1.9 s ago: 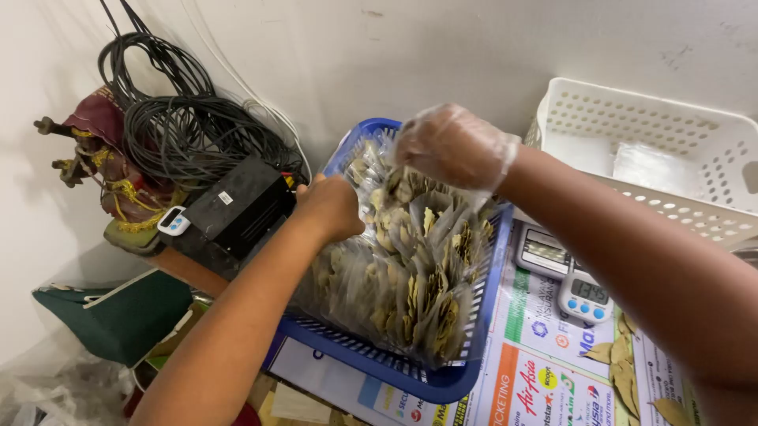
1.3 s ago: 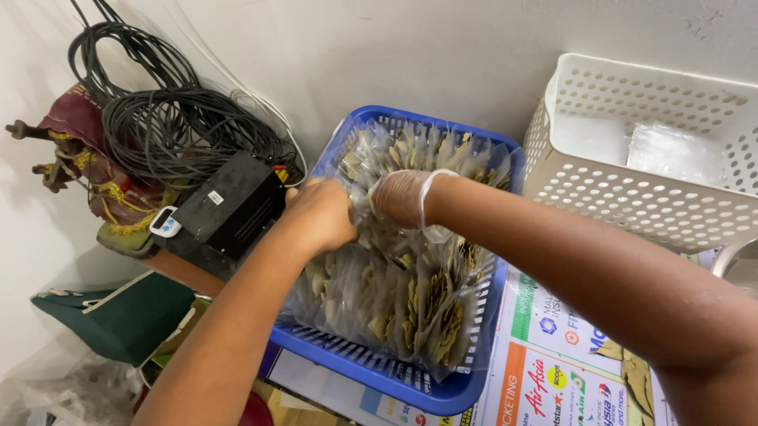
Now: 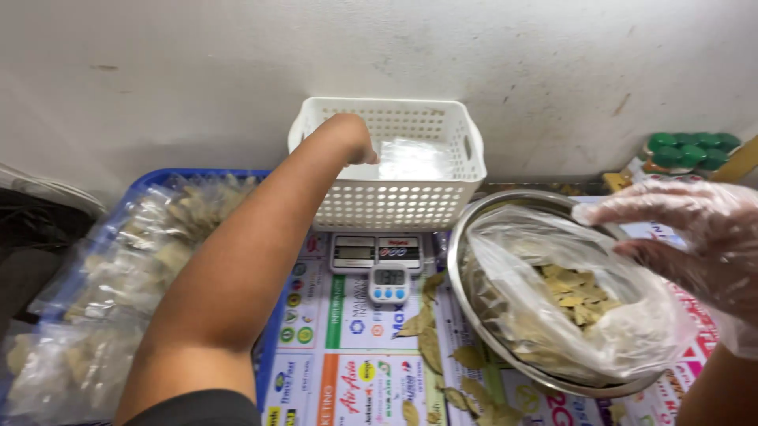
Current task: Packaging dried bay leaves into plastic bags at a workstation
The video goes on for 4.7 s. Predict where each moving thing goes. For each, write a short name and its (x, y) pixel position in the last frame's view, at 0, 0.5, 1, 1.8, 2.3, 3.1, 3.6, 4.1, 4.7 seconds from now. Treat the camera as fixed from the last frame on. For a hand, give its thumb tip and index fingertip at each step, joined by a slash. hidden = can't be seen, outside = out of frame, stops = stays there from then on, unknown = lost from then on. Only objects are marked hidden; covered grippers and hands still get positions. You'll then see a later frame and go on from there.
small clear plastic bag: hidden (406, 144) (478, 159) (468, 250) (472, 261) (467, 268) (468, 285) (465, 305) (469, 322)
left hand: (382, 163)/(354, 161) (370, 164)/(369, 156) (455, 131)/(457, 149) (451, 262)/(447, 259) (460, 276)/(453, 269) (466, 279)/(459, 261) (460, 296)/(454, 251) (480, 339)/(486, 255) (468, 369)/(499, 282)
right hand: (611, 249)/(593, 216) (714, 258)/(669, 222) (588, 259)/(602, 181) (511, 235)/(521, 206) (495, 283)/(505, 268) (478, 270)/(473, 264) (473, 291)/(452, 285) (488, 334)/(456, 300) (493, 338)/(492, 346)

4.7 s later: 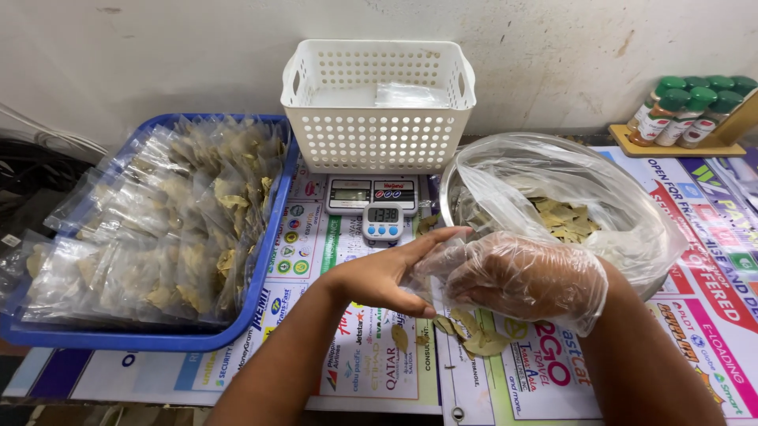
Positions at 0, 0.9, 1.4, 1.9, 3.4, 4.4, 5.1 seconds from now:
stainless steel bowl: (554, 222) (554, 222) (549, 239) (475, 292) (475, 292) (475, 292) (490, 283)
large plastic bag of bay leaves: (563, 213) (554, 216) (538, 236) (455, 289) (469, 264) (443, 286) (468, 276)
small clear plastic bag: (436, 272) (421, 232) (430, 249) (295, 287) (401, 277) (392, 355) (406, 256)
left hand: (428, 312)/(467, 232) (439, 264)/(416, 200) (438, 279)/(438, 207) (332, 344)/(293, 222) (405, 289)/(429, 236) (359, 380)/(400, 326) (406, 282)/(421, 248)
right hand: (460, 290)/(460, 300) (527, 235)/(519, 238) (466, 268)/(480, 282) (466, 339)/(443, 305) (502, 258)/(496, 248) (466, 295)/(455, 227) (435, 312)/(419, 268)

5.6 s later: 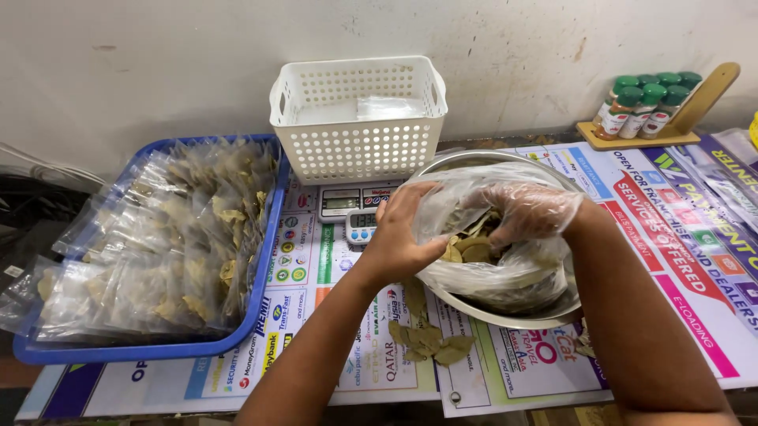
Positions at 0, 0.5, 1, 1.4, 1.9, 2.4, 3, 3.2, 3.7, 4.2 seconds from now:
small clear plastic bag: (432, 219) (418, 238) (414, 228) (417, 227) (417, 231) (423, 236) stops
handful of dried bay leaves: hidden hidden (482, 212) (487, 176) (469, 204) (461, 205) (454, 217) (448, 218) (446, 230) (463, 203)
left hand: (446, 244)/(442, 190) (438, 265)/(427, 205) (432, 255)/(406, 193) (427, 260)/(402, 194) (434, 265)/(404, 200) (440, 269)/(411, 202) (447, 268)/(410, 203) (446, 270)/(410, 203) (450, 274)/(416, 207) (450, 272)/(407, 203)
right hand: (492, 246)/(456, 201) (496, 257)/(452, 209) (492, 227)/(477, 222) (495, 188)/(501, 177) (483, 218)/(479, 209) (476, 205)/(467, 198) (471, 216)/(470, 221) (462, 214)/(458, 213) (474, 225)/(463, 223) (482, 203)/(475, 198)

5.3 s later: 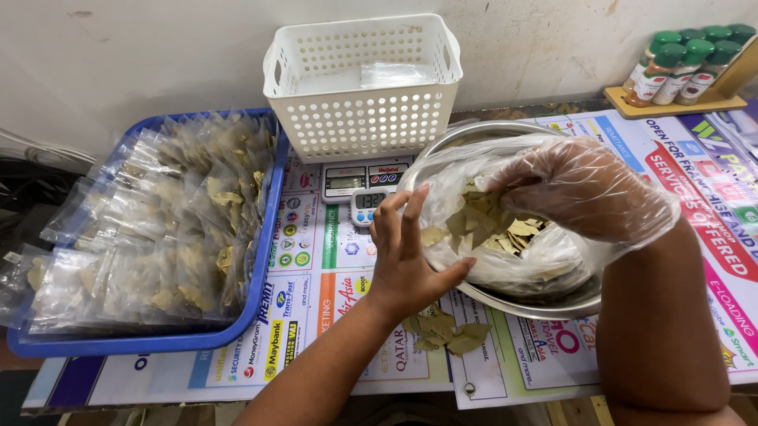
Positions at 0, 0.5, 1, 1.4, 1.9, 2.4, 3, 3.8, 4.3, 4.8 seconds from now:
small clear plastic bag: (444, 227) (436, 222) (434, 220) (432, 220) (436, 223) (438, 223) (437, 217) (478, 197) stops
handful of dried bay leaves: (471, 215) (434, 227) (422, 229) (419, 230) (424, 232) (428, 230) (423, 224) (466, 200) hidden hidden
handful of dried bay leaves: hidden hidden hidden hidden (519, 183) (546, 123) (507, 185) (533, 179) (489, 188) (475, 201)
left hand: (472, 263)/(427, 189) (462, 258)/(416, 179) (458, 256)/(410, 178) (460, 259)/(411, 177) (465, 262)/(421, 182) (471, 261)/(421, 181) (467, 251)/(414, 179) (498, 238)/(473, 138) (504, 238)/(462, 160) (497, 233)/(449, 161)
right hand: (505, 201)/(486, 192) (515, 173)/(507, 162) (509, 231)/(532, 204) (530, 206)/(534, 203) (536, 173)/(518, 167) (558, 131)/(559, 108) (517, 183)/(509, 171) (559, 175)/(538, 164) (503, 179)/(498, 174) (531, 166)/(514, 165)

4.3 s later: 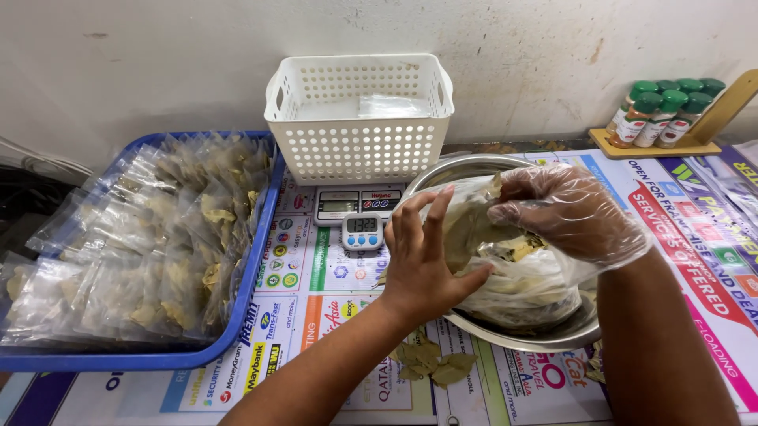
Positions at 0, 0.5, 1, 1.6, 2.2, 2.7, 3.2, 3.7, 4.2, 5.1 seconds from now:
small clear plastic bag: (468, 225) (465, 229) (462, 228) (469, 211) (489, 218) (457, 203) (449, 220) (281, 179) (224, 197) hidden
handful of dried bay leaves: (476, 220) (462, 233) (458, 231) (466, 210) (485, 218) (449, 203) (444, 223) hidden hidden hidden
left hand: (490, 270)/(450, 192) (483, 265)/(437, 193) (495, 286)/(431, 194) (444, 226)/(446, 198) (461, 246)/(463, 201) (448, 231)/(445, 202) (458, 247)/(427, 158) (265, 193)/(272, 191) (230, 217)/(233, 211) (233, 222)/(251, 209)
right hand: (489, 212)/(484, 207) (516, 201)/(500, 199) (507, 218)/(500, 209) (524, 209)/(509, 208) (512, 200)/(509, 194) (539, 219)/(530, 133) (501, 229)/(486, 219) (549, 196)/(550, 170) (538, 204)/(536, 182) (556, 210)/(552, 183)

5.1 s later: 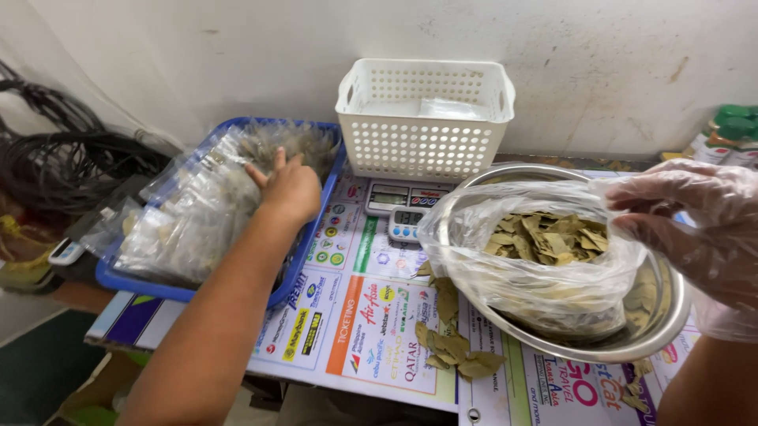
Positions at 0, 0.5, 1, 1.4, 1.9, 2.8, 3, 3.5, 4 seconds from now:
small clear plastic bag: hidden hidden (454, 115) (464, 83) (534, 206) (476, 222) (476, 227) (482, 235) (489, 242)
left hand: (299, 201)/(315, 193) (400, 91)/(419, 88) (426, 118)/(424, 111) (443, 57)/(465, 62) (515, 185)/(580, 134) (462, 230)/(455, 227) (476, 247)/(470, 236) (485, 267)/(476, 198) (494, 282)/(478, 198)
right hand: (613, 220)/(612, 194) (661, 215)/(661, 192) (643, 210)/(645, 182) (632, 193)/(628, 177) (547, 229)/(542, 223) (561, 242)/(569, 202) (504, 280)/(499, 225) (515, 245)/(501, 250) (529, 263)/(507, 229)

